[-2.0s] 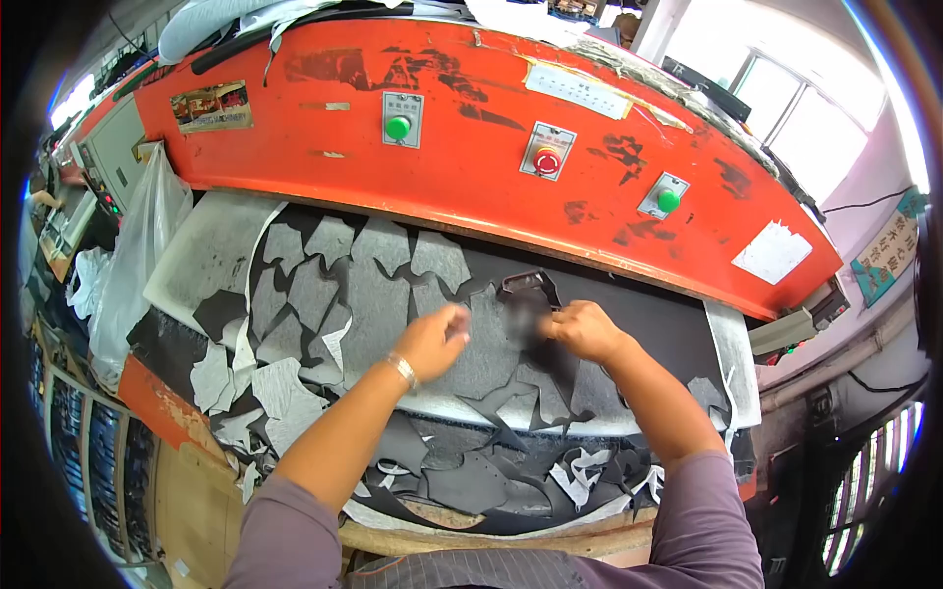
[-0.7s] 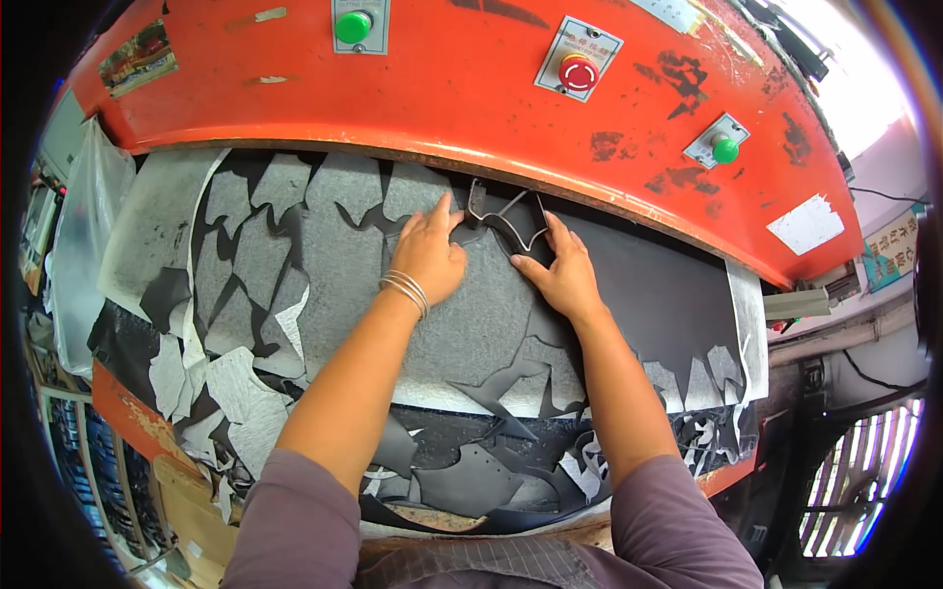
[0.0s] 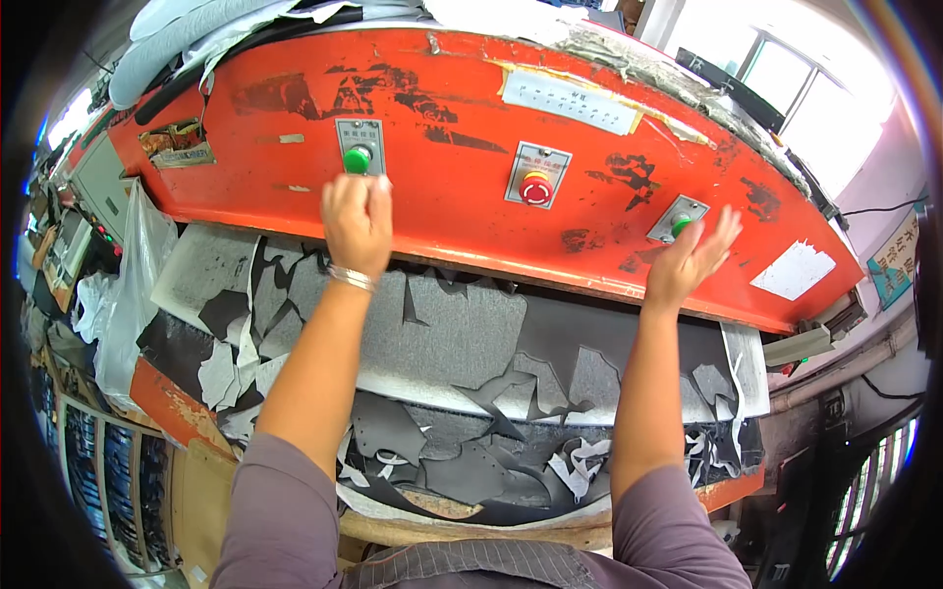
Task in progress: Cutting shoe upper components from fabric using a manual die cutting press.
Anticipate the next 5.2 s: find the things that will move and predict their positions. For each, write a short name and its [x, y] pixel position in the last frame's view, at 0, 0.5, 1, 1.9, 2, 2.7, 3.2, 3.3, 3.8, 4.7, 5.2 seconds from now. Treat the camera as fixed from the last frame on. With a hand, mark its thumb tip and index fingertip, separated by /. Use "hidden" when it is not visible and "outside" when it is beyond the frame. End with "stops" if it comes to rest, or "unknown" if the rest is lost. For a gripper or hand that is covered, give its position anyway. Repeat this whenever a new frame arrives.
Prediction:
metal cutting die: hidden hidden hidden [470, 480] [481, 495] hidden hidden hidden [601, 366] [552, 329] [540, 327]
cut fabric piece with white backing: hidden hidden hidden [433, 482] [445, 490] hidden hidden hidden hidden [385, 450] [385, 450]
black cut shoe upper piece: [387, 427] [387, 427] [413, 451] hidden hidden hidden hidden hidden hidden hidden hidden
left hand: [384, 182]/[380, 193] [468, 485]/[454, 445] [405, 457]/[391, 443] [437, 531]/[395, 470] [453, 539]/[412, 472] [411, 514]/[387, 503] outside outside unknown
right hand: [694, 220]/[728, 208] [506, 552]/[513, 508] [493, 555]/[496, 528] [455, 479]/[458, 466] [460, 496]/[456, 485] [632, 417]/[640, 401] [619, 358]/[617, 351] [623, 360]/[621, 351] [627, 369]/[631, 367] [542, 383]/[588, 338] [549, 385]/[591, 323]

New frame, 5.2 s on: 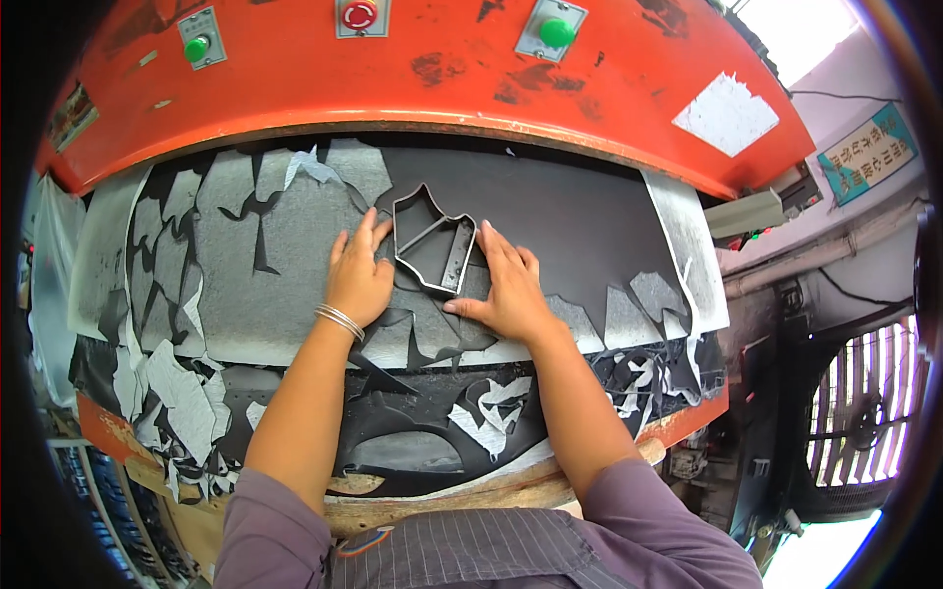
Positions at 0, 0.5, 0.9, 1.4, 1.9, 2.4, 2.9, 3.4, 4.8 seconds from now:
metal cutting die: [433, 240] [441, 243] [456, 243] [448, 239] [441, 253] [441, 253] [441, 253] [450, 287] [446, 245]
left hand: [379, 263]/[372, 211] [383, 266]/[379, 217] [391, 266]/[379, 215] [387, 269]/[384, 222] [106, 206]/[125, 205] [398, 501]/[395, 492] [420, 526]/[406, 519] [430, 414]/[405, 369] [391, 292]/[369, 236]
right hand: [451, 308]/[490, 224] [461, 317]/[487, 225] [472, 317]/[495, 220] [465, 310]/[489, 220] [638, 124]/[715, 95] [436, 518]/[428, 485] [450, 532]/[441, 508] [421, 344]/[441, 324] [450, 307]/[497, 243]

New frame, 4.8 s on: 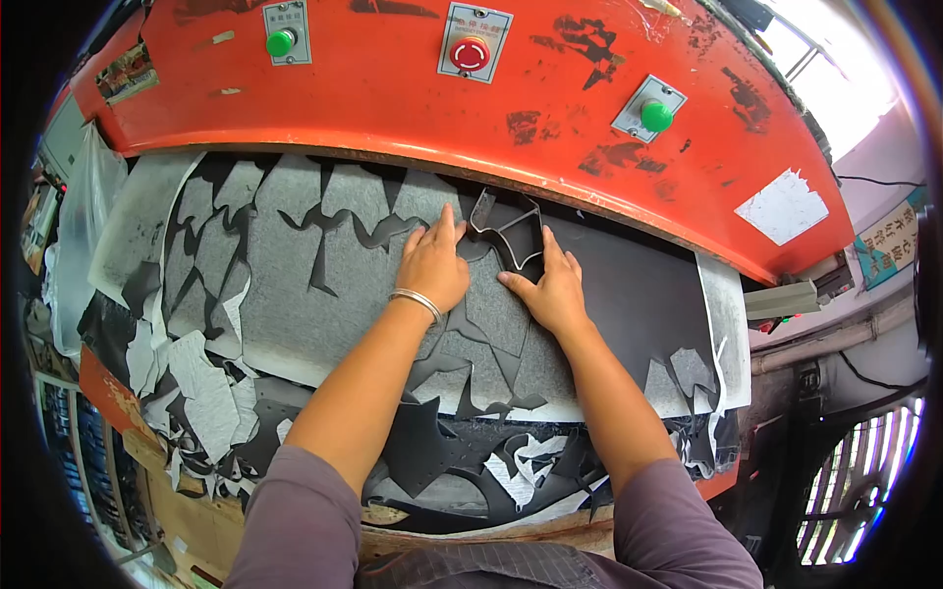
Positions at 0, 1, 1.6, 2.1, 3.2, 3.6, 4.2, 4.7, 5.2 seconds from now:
stack of black and white cut fabric pieces: [141, 286] [141, 286] [141, 286] [141, 286] [141, 286] [141, 286] [182, 314] [120, 309] [173, 259]
black cut fabric pieces: [417, 446] [417, 446] [417, 446] [406, 455] [335, 440] [322, 445] [340, 441] [314, 438] [270, 435]
left hand: [453, 259]/[444, 205] [253, 102]/[248, 131] [461, 560]/[452, 554] [419, 461]/[383, 412] [337, 438]/[314, 417] [342, 446]/[295, 394] [188, 346]/[173, 323] [125, 331]/[132, 310] [167, 281]/[156, 257]
right hand: [505, 281]/[553, 231] [623, 169]/[639, 175] [492, 578]/[483, 545] [490, 308]/[497, 275] [452, 379]/[453, 317] [441, 347]/[449, 309] [366, 419]/[372, 392] [352, 453]/[371, 410] [302, 432]/[318, 395]

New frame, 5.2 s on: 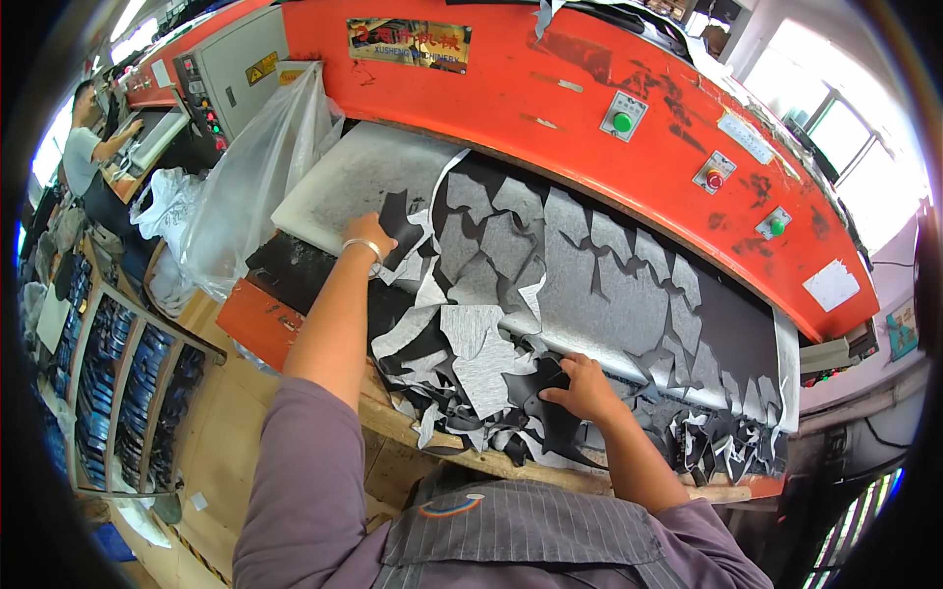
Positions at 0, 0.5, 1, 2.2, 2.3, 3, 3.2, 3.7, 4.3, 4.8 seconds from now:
stack of black and white cut fabric pieces: [401, 228] [467, 345] [465, 330] [429, 577] outside outside outside outside hidden hidden
black cut fabric pieces: [542, 392] [546, 387] [689, 381] [505, 352] [521, 328] [458, 566] outside outside hidden hidden
left hand: [392, 246]/[375, 221] [468, 357]/[458, 339] [462, 351]/[449, 332] [458, 581]/[438, 577] outside outside outside outside [472, 496]/[469, 492] [663, 355]/[661, 343]
right hand: [543, 397]/[557, 370] [543, 402]/[569, 356] [695, 382]/[700, 357] [520, 339]/[509, 313] [520, 316]/[503, 302] [520, 274]/[514, 224] [444, 464]/[395, 436] [452, 585]/[418, 575] [601, 489]/[585, 465] [715, 350]/[712, 338]

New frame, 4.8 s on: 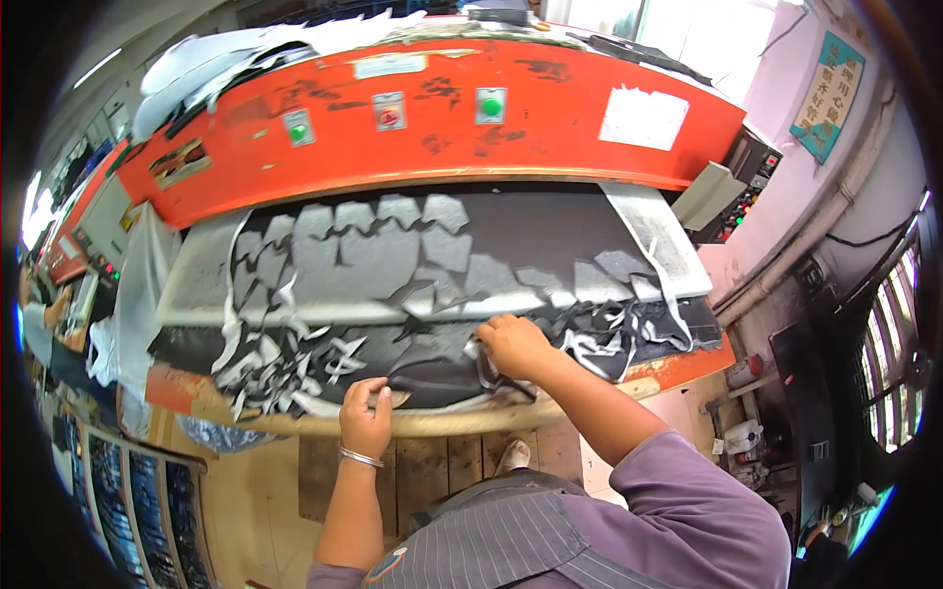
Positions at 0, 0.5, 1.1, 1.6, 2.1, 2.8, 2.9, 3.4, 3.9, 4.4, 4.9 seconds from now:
metal cutting die: [491, 361] [492, 371] [507, 243] [501, 242] [495, 238] [492, 239] [496, 238] [497, 253] [497, 267] [497, 283] [559, 289]
left hand: [386, 397]/[381, 386] [396, 396]/[380, 382] [472, 297]/[471, 290] [477, 276]/[471, 258] [470, 272]/[465, 256] [464, 262]/[457, 246] [401, 233]/[397, 228] [345, 271]/[338, 285] [474, 392]/[470, 389] [455, 354]/[453, 355] [524, 306]/[514, 268]
right hand: [492, 353]/[485, 340] [503, 357]/[502, 355] [508, 223]/[509, 221] [509, 278]/[525, 247] [508, 276]/[519, 248] [510, 270]/[522, 237] [518, 245]/[536, 209] [505, 274]/[515, 266] [524, 393]/[517, 385] [478, 276]/[468, 276] [568, 278]/[576, 268]

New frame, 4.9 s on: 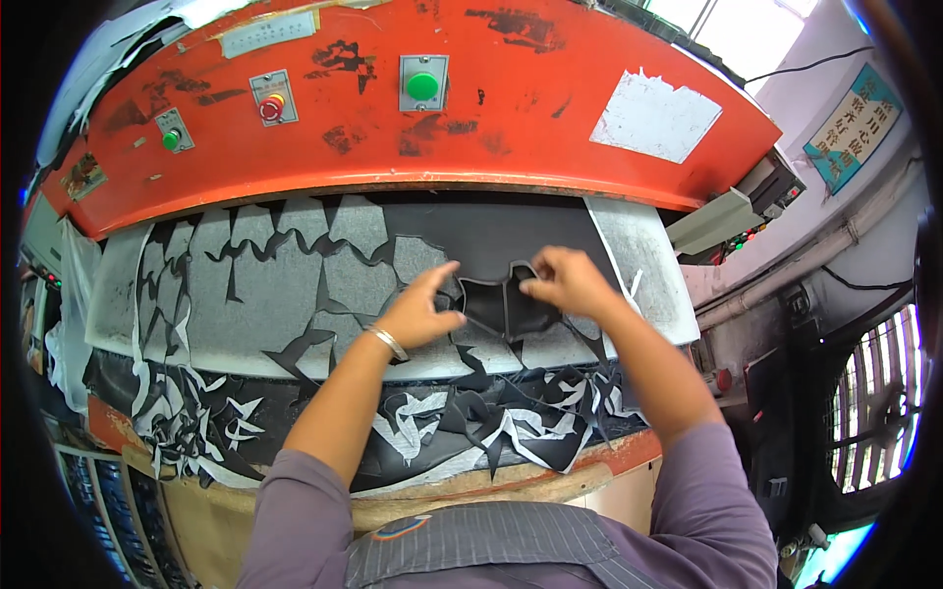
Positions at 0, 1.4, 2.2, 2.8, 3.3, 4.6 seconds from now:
metal cutting die: [508, 302] [483, 279] [489, 283] [487, 278] hidden [496, 399]
black cut shoe upper piece: [508, 312] [464, 451] stops
left hand: [459, 323]/[455, 267] [439, 325]/[433, 282] [439, 306]/[433, 258] [410, 289]/[400, 253] [101, 257]/[115, 273] [457, 427]/[453, 407]
right hand: [522, 292]/[536, 278] [506, 306]/[527, 278] [524, 333]/[528, 292] [528, 335]/[540, 284] [406, 231]/[441, 198] [498, 414]/[483, 409]

